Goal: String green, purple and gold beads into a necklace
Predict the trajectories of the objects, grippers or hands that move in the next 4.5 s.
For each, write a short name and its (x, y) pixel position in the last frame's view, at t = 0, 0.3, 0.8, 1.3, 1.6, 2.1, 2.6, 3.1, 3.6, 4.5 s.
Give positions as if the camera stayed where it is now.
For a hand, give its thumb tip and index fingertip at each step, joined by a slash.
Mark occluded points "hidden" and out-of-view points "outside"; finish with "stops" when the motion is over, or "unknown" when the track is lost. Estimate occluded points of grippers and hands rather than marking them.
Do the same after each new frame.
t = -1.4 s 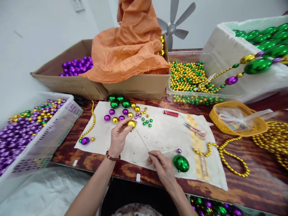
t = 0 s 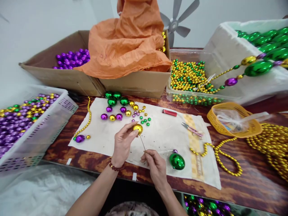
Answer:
long beading needle: (143, 143) (145, 142) (148, 134) (147, 132) (144, 135) (142, 138) (141, 138) (141, 135) (140, 133) (137, 134)
medium gold bead: (138, 129) (144, 135) (149, 139) (149, 140) (147, 142) (145, 145) (145, 145) (146, 144) (145, 144) (143, 147)
small green bead: hidden hidden hidden hidden (137, 120) (135, 122) (135, 124) (143, 137) (143, 138) (141, 141)
medium purple bead: (119, 117) (119, 117) (119, 117) (119, 117) (119, 117) (119, 117) (119, 117) (119, 117) (129, 120) (131, 120)
left hand: (138, 131)/(137, 123) (146, 136)/(145, 130) (135, 124)/(137, 120) (144, 123)/(145, 123) (138, 120)/(139, 118) (135, 121)/(136, 119) (137, 124)/(137, 119) (120, 116)/(117, 113) (130, 123)/(130, 114) (131, 121)/(130, 113)
right hand: (147, 153)/(144, 153) (147, 150)/(144, 148) (151, 148)/(150, 149) (152, 149)/(149, 150) (151, 151)/(148, 152) (149, 154)/(147, 156) (149, 153)/(146, 155) (150, 151)/(147, 153) (150, 153)/(147, 154) (149, 154)/(146, 157)

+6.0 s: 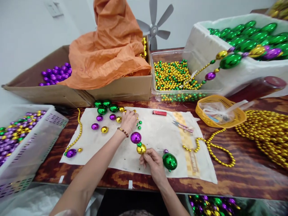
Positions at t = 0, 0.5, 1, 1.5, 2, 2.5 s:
long beading needle: (136, 138) (135, 136) (133, 137) (134, 136) (159, 118) (212, 124)
medium gold bead: (141, 149) (141, 148) (140, 149) (139, 145) (151, 137) hidden
small green bead: (140, 144) (138, 141) (137, 142) (135, 139) (153, 130) hidden
medium purple bead: (136, 137) (134, 134) (132, 136) (131, 132) (158, 123) hidden
left hand: (137, 119)/(139, 120) (125, 121)/(129, 119) (122, 123)/(126, 120) (127, 125)/(129, 123) (164, 111)/(166, 110) (218, 131)/(211, 122)
right hand: (144, 153)/(143, 156) (144, 154)/(143, 157) (143, 155)/(143, 159) (142, 152)/(142, 155) (167, 137)/(164, 135) (215, 121)/(211, 126)

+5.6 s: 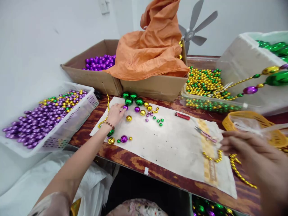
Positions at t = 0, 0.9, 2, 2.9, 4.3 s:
long beading needle: hidden (179, 125) (164, 138) (159, 141) (158, 132)
large green bead: (129, 101) (160, 129) (158, 121) (159, 123) (162, 142)
left hand: (126, 110)/(126, 107) (158, 132)/(157, 120) (157, 125)/(156, 115) (158, 126)/(157, 115) (151, 120)/(152, 118)

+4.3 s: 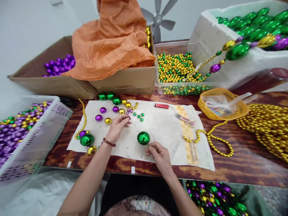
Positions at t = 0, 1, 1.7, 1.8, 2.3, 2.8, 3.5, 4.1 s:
long beading needle: (138, 129) (137, 132) (144, 127) (148, 125) (172, 113) (142, 129) (138, 134) (139, 134)
large green bead: (144, 138) (139, 136) (145, 140) (147, 139) (153, 136) (157, 128) stops
small lilac bead: (129, 118) (135, 128) (150, 135) (152, 136) (162, 136) (160, 138) (158, 141) (158, 141)
medium gold bead: (122, 112) (122, 112) (122, 112) (122, 111) (122, 109) (127, 118) (127, 118) (130, 122)
left hand: (129, 118)/(129, 117) (133, 123)/(134, 120) (138, 114)/(141, 115) (130, 112)/(133, 110) (124, 113)/(124, 109) (128, 118)/(128, 111) (126, 116)/(127, 110) (130, 121)/(131, 115)
right hand: (149, 146)/(148, 150) (145, 144)/(144, 148) (148, 133)/(145, 135) (151, 130)/(149, 133) (169, 129)/(165, 131) (150, 143)/(146, 144) (146, 148)/(143, 149) (144, 144)/(140, 145)

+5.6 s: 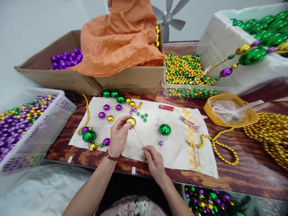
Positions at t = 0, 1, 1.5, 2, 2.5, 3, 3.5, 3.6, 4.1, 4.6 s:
medium gold bead: (131, 122) (134, 123) (130, 120) (134, 125) (130, 120) (134, 125) (128, 121) (123, 115) stops
left hand: (132, 121)/(131, 117) (133, 123)/(134, 117) (130, 120)/(129, 115) (137, 127)/(134, 121) (131, 120)/(128, 115) (137, 126)/(134, 120) (130, 120)/(127, 117) (126, 116)/(124, 113) (118, 119)/(117, 111) (113, 122)/(116, 117)

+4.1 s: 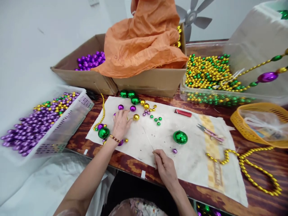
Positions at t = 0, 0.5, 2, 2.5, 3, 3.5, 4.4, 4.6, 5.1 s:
long beading needle: (148, 139) (148, 139) (147, 140) (147, 141) (150, 141) (158, 130) (153, 133) stops
medium gold bead: (127, 119) (127, 120) (141, 122) (140, 123) (149, 130) (160, 139) (158, 144) stops
left hand: (131, 119)/(130, 112) (126, 122)/(129, 117) (140, 125)/(139, 116) (140, 125)/(139, 116) (146, 133)/(147, 123) (154, 132)/(155, 127) (149, 117)/(150, 116) (146, 116)/(148, 116) (147, 117)/(149, 117)
right hand: (156, 154)/(152, 156) (155, 155)/(152, 155) (154, 157)/(150, 158) (154, 156)/(149, 157) (153, 152)/(149, 152) (159, 147)/(156, 147) (161, 152)/(157, 153) stops

